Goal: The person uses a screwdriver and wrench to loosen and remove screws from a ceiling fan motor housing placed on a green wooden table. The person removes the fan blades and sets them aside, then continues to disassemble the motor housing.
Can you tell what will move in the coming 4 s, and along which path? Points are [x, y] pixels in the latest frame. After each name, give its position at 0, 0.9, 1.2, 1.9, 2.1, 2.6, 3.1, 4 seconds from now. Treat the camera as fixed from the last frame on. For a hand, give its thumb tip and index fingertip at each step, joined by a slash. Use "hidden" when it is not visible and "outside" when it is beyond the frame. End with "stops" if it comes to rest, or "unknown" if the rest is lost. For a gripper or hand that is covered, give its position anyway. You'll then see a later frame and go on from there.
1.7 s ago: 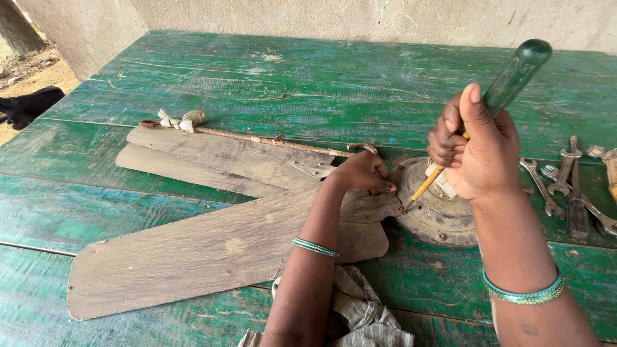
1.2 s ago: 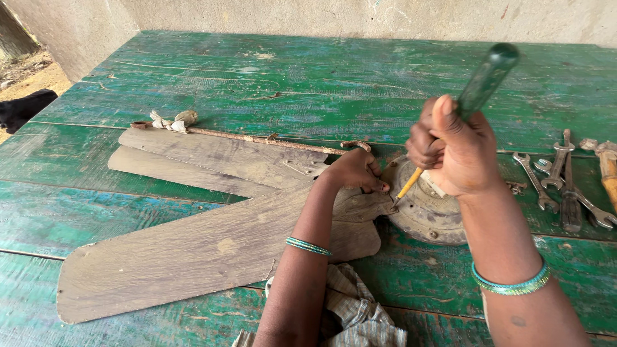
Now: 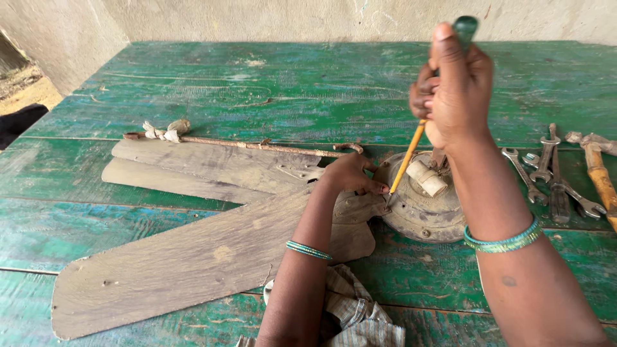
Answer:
screwdriver with green handle and yellow shaft: [428, 114] [409, 121] [403, 130] [409, 128] [410, 120] [412, 116] [414, 121] [426, 123]
left hand: [384, 195]/[375, 172] [382, 195]/[374, 177] [381, 196]/[373, 183] [405, 160]/[413, 151] [421, 153]/[424, 148] [414, 147]/[415, 143] [415, 165]/[419, 154] [422, 169]/[412, 155]
right hand: [446, 37]/[436, 76] [421, 39]/[415, 83] [435, 57]/[418, 103] [425, 62]/[414, 99] [390, 76]/[400, 80] [395, 68]/[405, 66] [454, 16]/[428, 46] [472, 17]/[455, 30]

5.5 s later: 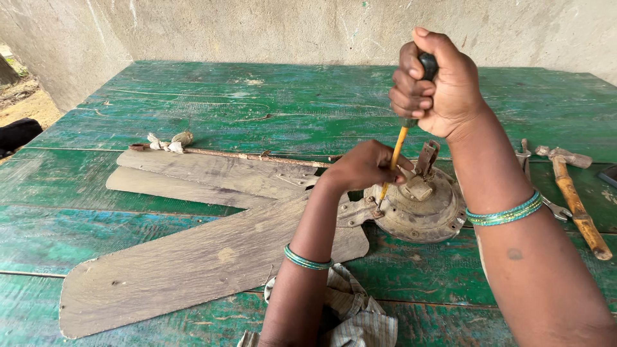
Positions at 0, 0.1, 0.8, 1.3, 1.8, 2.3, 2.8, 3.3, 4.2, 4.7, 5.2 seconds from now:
screwdriver with green handle and yellow shaft: [403, 132] [400, 127] [398, 124] [404, 123] [430, 122] [518, 79] [527, 86] [569, 92] [510, 214] [510, 213] [519, 170]
left hand: [406, 181]/[405, 170] [404, 175]/[403, 168] [405, 177]/[390, 171] [401, 178]/[392, 171] [377, 205]/[379, 197] [377, 216]/[382, 208] [374, 214]/[378, 207] [375, 207]/[379, 203] [497, 193]/[499, 189] [488, 192]/[489, 190] [506, 166]/[501, 163]
right hand: [427, 27]/[420, 72] [431, 28]/[411, 65] [432, 44]/[401, 75] [451, 43]/[409, 87] [502, 47]/[445, 87] outside/[554, 55] outside/[584, 58] outside [509, 160]/[506, 163] [508, 163]/[504, 172] [548, 105]/[534, 110]

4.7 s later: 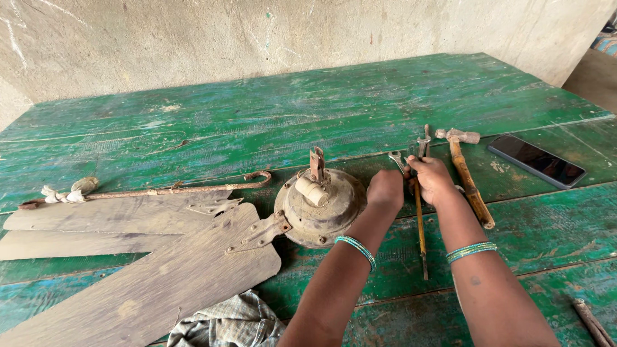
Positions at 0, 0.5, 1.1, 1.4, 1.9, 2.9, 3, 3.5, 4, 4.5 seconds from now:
screwdriver with green handle and yellow shaft: [418, 202] [403, 167] [255, 154] [244, 165] [249, 158] [251, 156] [251, 156] [246, 150] [266, 142] [260, 147]
left hand: [395, 187]/[397, 185] [384, 167]/[380, 165] [270, 210]/[269, 206] [265, 209]/[267, 205] [268, 202]/[270, 208] [259, 208]/[269, 202] [259, 208]/[269, 202] [264, 201]/[269, 202] [277, 195]/[281, 186] [276, 196]/[275, 188]
right hand: [409, 156]/[407, 165] [412, 103]/[404, 109] [291, 70]/[269, 130] [266, 80]/[260, 146] [249, 72]/[262, 109] [251, 78]/[263, 109] [251, 78]/[262, 108] [240, 67]/[245, 95] [244, 57]/[250, 86] [231, 66]/[239, 90]

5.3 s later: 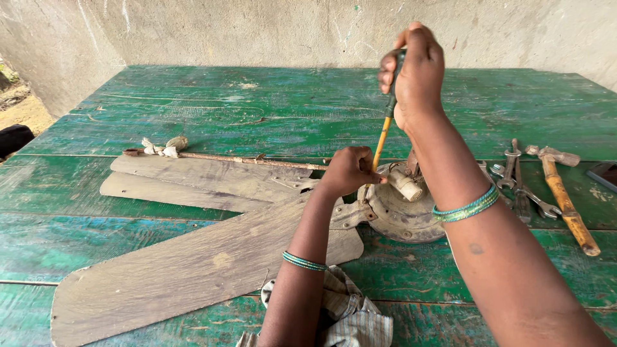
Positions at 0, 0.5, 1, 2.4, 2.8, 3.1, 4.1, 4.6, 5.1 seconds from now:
screwdriver with green handle and yellow shaft: [386, 125] [389, 125] [388, 125] [377, 130] [388, 123] [394, 123] [465, 95] [464, 98] [463, 103]
left hand: [381, 183]/[369, 174] [380, 182]/[375, 174] [382, 186]/[374, 177] [375, 191]/[373, 181] [381, 189]/[363, 179] [360, 199]/[363, 187] [357, 185]/[362, 184] [362, 204]/[361, 198] [364, 198]/[363, 195]
right hand: [411, 31]/[398, 48] [431, 46]/[395, 76] [428, 53]/[398, 74] [409, 69]/[378, 108] [420, 70]/[390, 96] [427, 73]/[397, 97] [543, 46]/[484, 68] [535, 51]/[481, 74] [534, 51]/[481, 76]

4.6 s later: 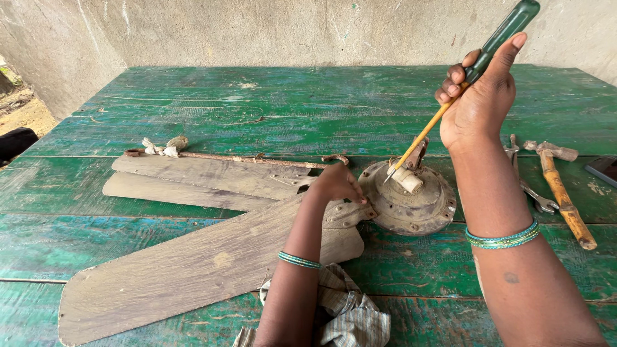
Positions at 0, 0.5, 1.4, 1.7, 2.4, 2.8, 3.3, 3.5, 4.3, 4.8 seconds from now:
screwdriver with green handle and yellow shaft: [457, 93] [456, 99] [584, 162] [563, 172] [556, 174] [553, 172] [498, 163] [471, 178] [452, 213] [456, 215]
left hand: [360, 202]/[359, 195] [362, 196]/[361, 192] [496, 174]/[497, 171] [471, 181]/[464, 180] [475, 180]/[472, 176] [485, 173]/[483, 171] [414, 110]/[418, 109] [368, 159]/[351, 152] [349, 196]/[339, 179] [290, 199]/[268, 198]
right hand: [526, 45]/[474, 69] [525, 45]/[474, 71] outside/[599, 122] [600, 114]/[572, 136] [579, 116]/[555, 135] [571, 111]/[550, 131] [492, 116]/[479, 130] [454, 141]/[451, 150] [446, 170]/[442, 167] [358, 228]/[340, 191]

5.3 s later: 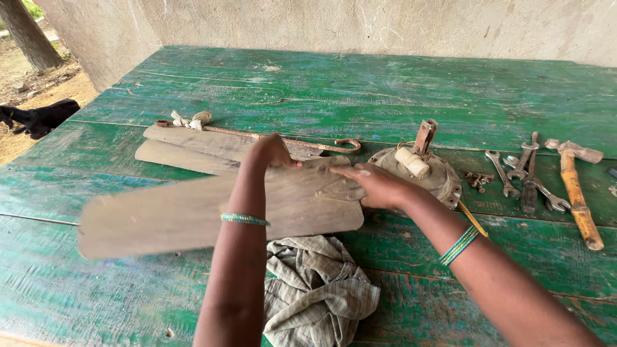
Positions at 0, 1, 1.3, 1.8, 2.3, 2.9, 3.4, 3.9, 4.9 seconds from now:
screwdriver with green handle and yellow shaft: [462, 205] [462, 205] [462, 205] [462, 205] [462, 205] [462, 205] [463, 209] [483, 204] [524, 102]
dusty fan blade: [222, 209] [232, 153] stops
left hand: [299, 169]/[276, 161] [302, 147]/[295, 139] [300, 145]/[296, 140] [366, 137]/[366, 132] [384, 150]/[381, 151] [380, 152]/[376, 151] [383, 142]/[377, 146] [383, 150]/[380, 149] [380, 152]/[379, 149]
right hand: [365, 203]/[331, 168] [329, 163]/[316, 142] [325, 177]/[312, 145] [459, 113]/[455, 102] [457, 169]/[452, 166] [474, 164]/[471, 161] [468, 203]/[473, 200] [474, 196]/[476, 200] [506, 115]/[498, 105]

